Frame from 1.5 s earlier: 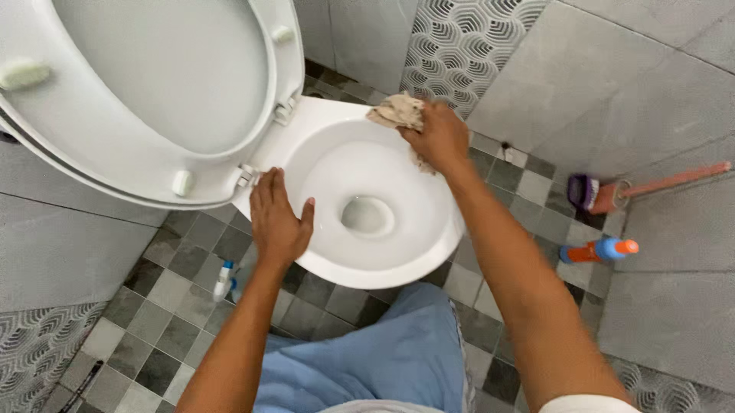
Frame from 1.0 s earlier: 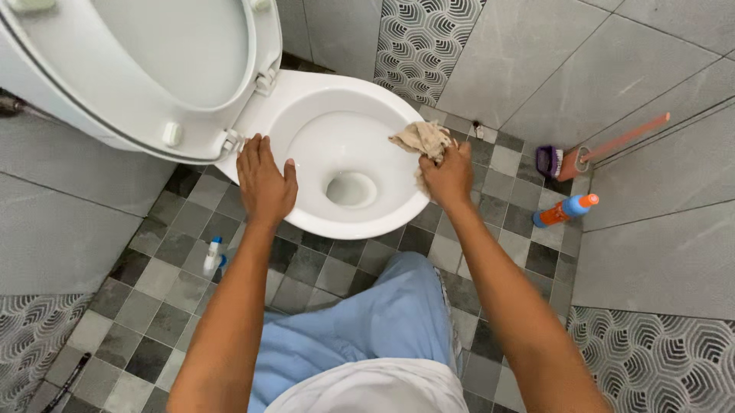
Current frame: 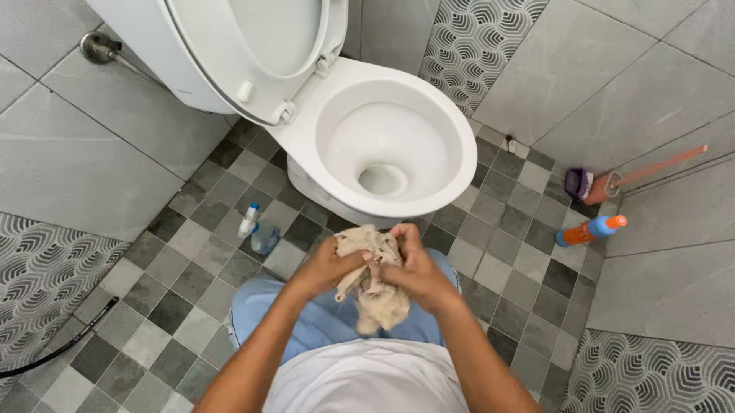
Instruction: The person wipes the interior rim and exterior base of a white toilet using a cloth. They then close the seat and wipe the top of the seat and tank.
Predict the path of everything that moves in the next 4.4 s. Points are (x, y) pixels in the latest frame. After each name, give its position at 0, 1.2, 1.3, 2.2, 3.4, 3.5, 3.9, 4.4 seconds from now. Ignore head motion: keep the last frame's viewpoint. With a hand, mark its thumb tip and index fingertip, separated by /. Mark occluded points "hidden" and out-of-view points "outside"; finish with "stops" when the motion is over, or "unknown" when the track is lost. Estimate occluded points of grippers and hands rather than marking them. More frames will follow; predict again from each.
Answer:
beige cleaning cloth: (374, 273) (358, 181) (346, 167) (414, 187) (351, 105) (339, 125) (368, 120) (350, 187)
left hand: (369, 257)/(374, 246) (326, 142)/(303, 122) (326, 142)/(306, 123) (336, 147)/(313, 115) (331, 138)/(312, 110) stops
right hand: (378, 271)/(389, 236) (346, 184)/(364, 191) (328, 161)/(336, 174) (412, 199)/(421, 178) (354, 94)/(363, 92) (340, 119)/(344, 122) (371, 106)/(366, 109) (340, 175)/(342, 177)

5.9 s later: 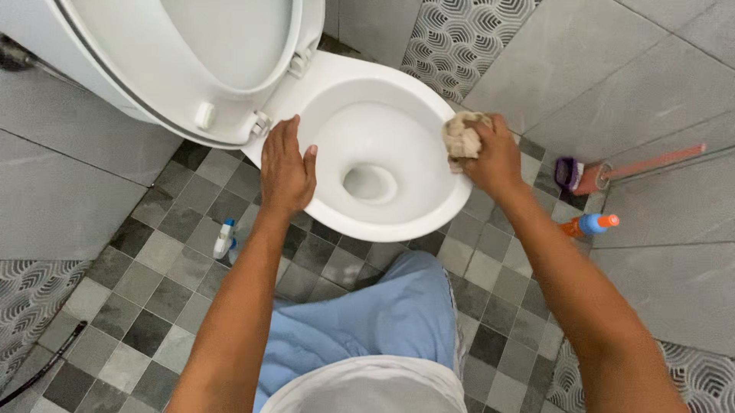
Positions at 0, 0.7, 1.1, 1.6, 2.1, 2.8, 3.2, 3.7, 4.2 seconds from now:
beige cleaning cloth: (463, 138) (424, 236) (363, 311) (341, 313) (343, 323) (329, 345) (293, 262) (250, 170) (251, 173)
left hand: (314, 145)/(295, 115) (323, 188)/(298, 159) (344, 296)/(344, 293) (321, 320)/(302, 292) (320, 318)/(328, 313) (334, 315)/(355, 320) (311, 237)/(329, 238) (254, 134)/(273, 140) (254, 134)/(273, 142)
right hand: (452, 161)/(464, 123) (412, 241)/(442, 229) (364, 307)/(375, 280) (354, 299)/(364, 307) (365, 331)/(368, 309) (357, 317)/(355, 256) (402, 181)/(436, 156) (421, 162)/(442, 154) (417, 163)/(434, 156)

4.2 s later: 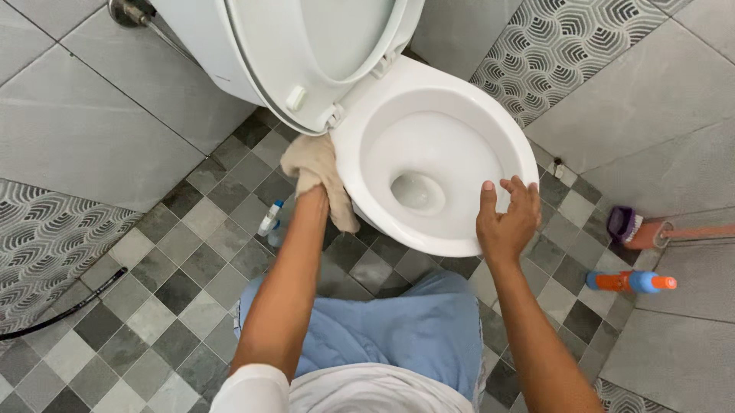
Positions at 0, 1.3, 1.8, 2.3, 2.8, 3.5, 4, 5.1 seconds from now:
beige cleaning cloth: (315, 166) (337, 190) (335, 198) (329, 197) (339, 193) (341, 203) (333, 186) (326, 215)
left hand: (328, 130)/(341, 141) (363, 178)/(366, 186) (363, 178)/(366, 189) (345, 186)/(356, 202) (353, 178)/(356, 194) (340, 194)/(338, 187) (315, 158)/(336, 150) (287, 198)/(322, 178)
right hand: (485, 187)/(501, 184) (506, 189)/(511, 190) (351, 247)/(362, 212) (362, 223)/(355, 214) (521, 191)/(536, 193) (523, 181)/(528, 174) stops

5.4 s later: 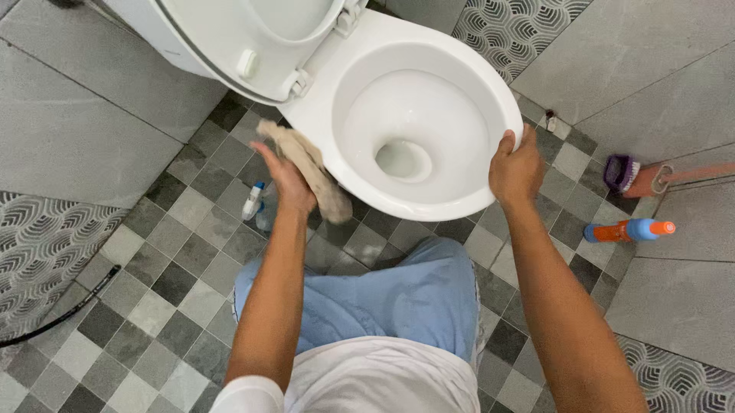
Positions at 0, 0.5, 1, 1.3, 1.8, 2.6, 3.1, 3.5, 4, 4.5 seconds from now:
beige cleaning cloth: (308, 168) (292, 144) (304, 197) (295, 149) (331, 196) (344, 207) (359, 214) (384, 239) (343, 246) (377, 231)
left hand: (251, 149)/(297, 130) (259, 112)/(300, 102) (254, 175)/(288, 161) (276, 134)/(304, 120) (319, 183)/(336, 166) (359, 211)/(380, 215) (369, 210)/(388, 212) (376, 230)/(392, 225) (358, 257)/(372, 250) (350, 203)/(338, 191)
right hand: (509, 134)/(516, 129) (506, 136)/(518, 130) (505, 135)/(518, 130) (504, 137)/(515, 132) (505, 137)/(517, 131) (509, 138)/(517, 133) (512, 144)/(519, 140) (510, 146)/(528, 146) (363, 285)/(354, 285) (410, 223)/(375, 206)

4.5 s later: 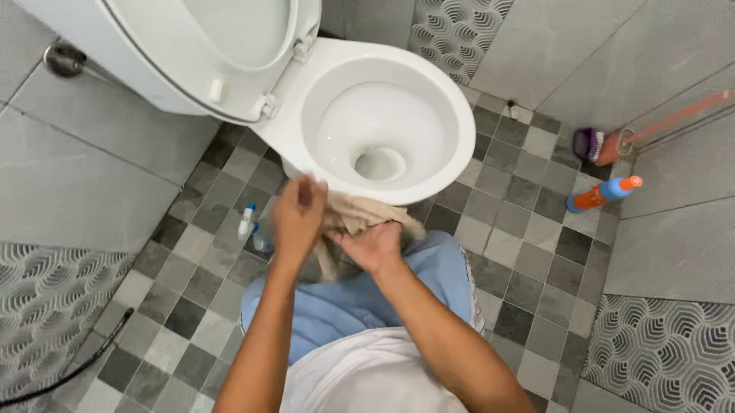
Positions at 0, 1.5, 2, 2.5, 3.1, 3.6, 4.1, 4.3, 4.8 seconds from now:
beige cleaning cloth: (358, 218) (454, 188) (459, 159) (449, 97) (468, 183) (405, 58) (347, 70) (361, 65) (357, 67)
left hand: (321, 190)/(311, 183) (399, 172)/(365, 131) (421, 194)/(411, 139) (433, 200)/(413, 139) (430, 188)/(411, 130) (433, 193)/(416, 135) (433, 193)/(416, 137) (431, 191)/(412, 136) (438, 180)/(413, 130)
right hand: (387, 205)/(352, 196) (460, 142)/(438, 140) (473, 144)/(458, 140) (457, 79)/(445, 89) (448, 82)/(438, 94) (387, 34)/(387, 51) (329, 38)/(336, 51) (347, 38)/(352, 53) (335, 37)/(342, 51)

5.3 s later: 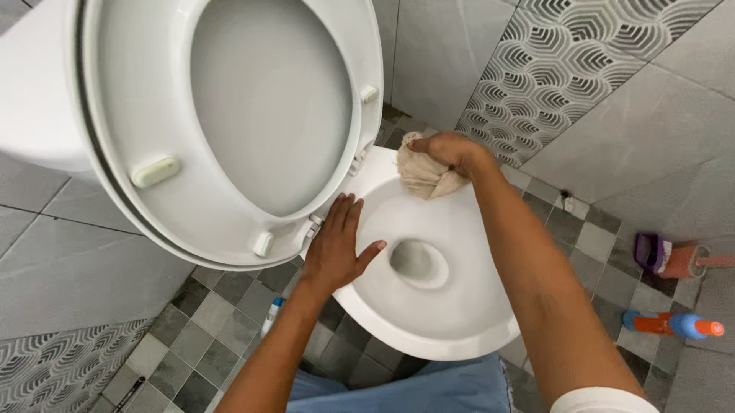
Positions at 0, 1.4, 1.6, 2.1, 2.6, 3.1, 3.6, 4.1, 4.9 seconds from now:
beige cleaning cloth: (426, 170) (412, 169) (418, 174) (483, 200) (520, 257) (464, 347) (446, 352) (421, 342) (359, 340)
left hand: (384, 244)/(356, 199) (387, 241)/(357, 197) (383, 241)/(357, 199) (385, 244)/(362, 206) (364, 233)/(354, 209) (397, 293)/(360, 250) (409, 308)/(387, 269) (386, 322)/(349, 302) (346, 335)/(354, 320)
right hand: (411, 151)/(415, 162) (390, 146)/(401, 150) (399, 151)/(411, 155) (483, 176)/(482, 180) (532, 253)/(509, 241) (500, 337)/(464, 306) (492, 326)/(443, 298) (450, 323)/(402, 310) (328, 374)/(326, 347)

